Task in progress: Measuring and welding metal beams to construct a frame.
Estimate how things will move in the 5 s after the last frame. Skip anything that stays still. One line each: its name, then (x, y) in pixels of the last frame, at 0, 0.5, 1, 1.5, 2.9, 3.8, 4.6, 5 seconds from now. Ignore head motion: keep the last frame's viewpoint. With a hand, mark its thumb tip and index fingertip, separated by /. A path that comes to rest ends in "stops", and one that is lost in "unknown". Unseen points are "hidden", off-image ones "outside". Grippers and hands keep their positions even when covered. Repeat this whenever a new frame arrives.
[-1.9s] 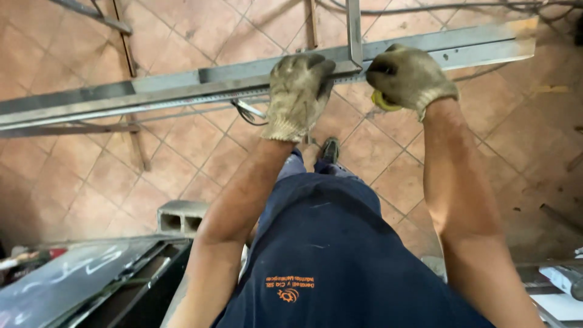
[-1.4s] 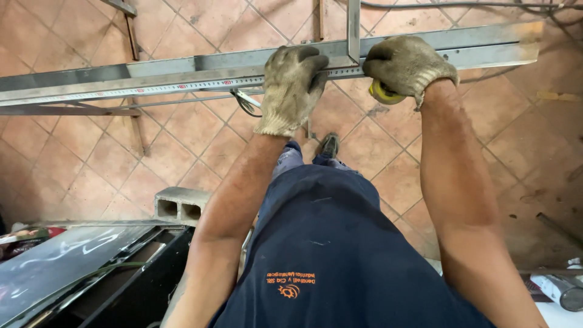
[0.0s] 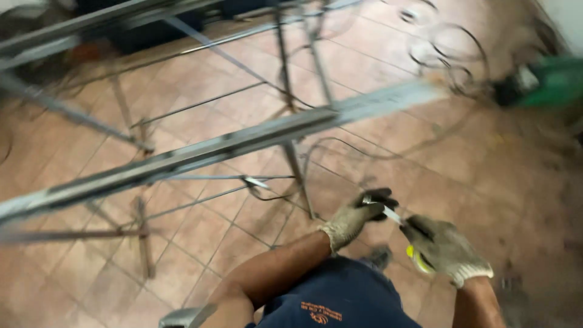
yellow tape measure: (420, 258) (582, 221) outside outside outside outside outside outside
left hand: (382, 205)/(390, 193) outside outside outside outside outside outside outside
right hand: (413, 239)/(403, 229) (568, 197)/(561, 193) outside outside outside outside outside outside/(94, 7)

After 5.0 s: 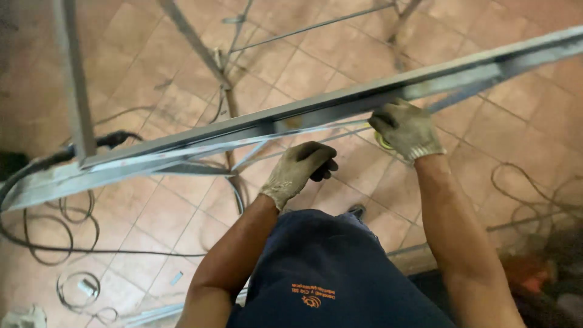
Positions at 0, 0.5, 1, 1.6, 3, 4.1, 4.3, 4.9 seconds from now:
yellow tape measure: (385, 138) (539, 95) outside outside outside (398, 170) (332, 174) (109, 192)
left hand: (330, 152)/(336, 155) (510, 108)/(511, 107) outside outside outside/(576, 59) (382, 164)/(384, 152) (330, 191)/(316, 165) (108, 191)/(84, 191)
right hand: (366, 124)/(374, 118) (525, 77)/(529, 70) outside outside outside (399, 156)/(383, 151) (355, 155)/(341, 146) (240, 128)/(229, 121)

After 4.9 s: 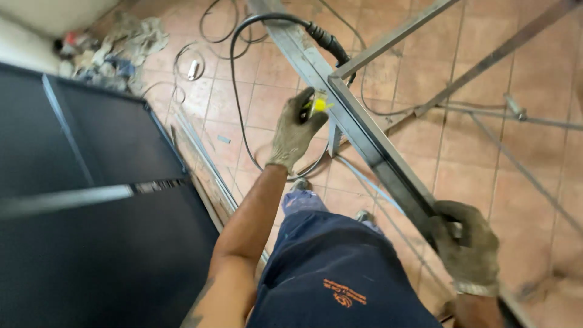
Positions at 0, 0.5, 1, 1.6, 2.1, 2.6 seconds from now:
yellow tape measure: (315, 106) (320, 74) (310, 58) stops
long square steel tube: (426, 196) (426, 196) (462, 244) (453, 231) (455, 235) (448, 232)
left hand: (324, 116)/(313, 91) (326, 97)/(331, 55) (442, 224)/(455, 211) (442, 213)/(450, 214) (436, 224)/(444, 212) (433, 223)/(443, 216)
right hand: (439, 221)/(442, 206) (397, 204)/(408, 200) outside/(528, 326) (519, 319)/(519, 318) (511, 313)/(522, 320) (517, 325)/(526, 314)

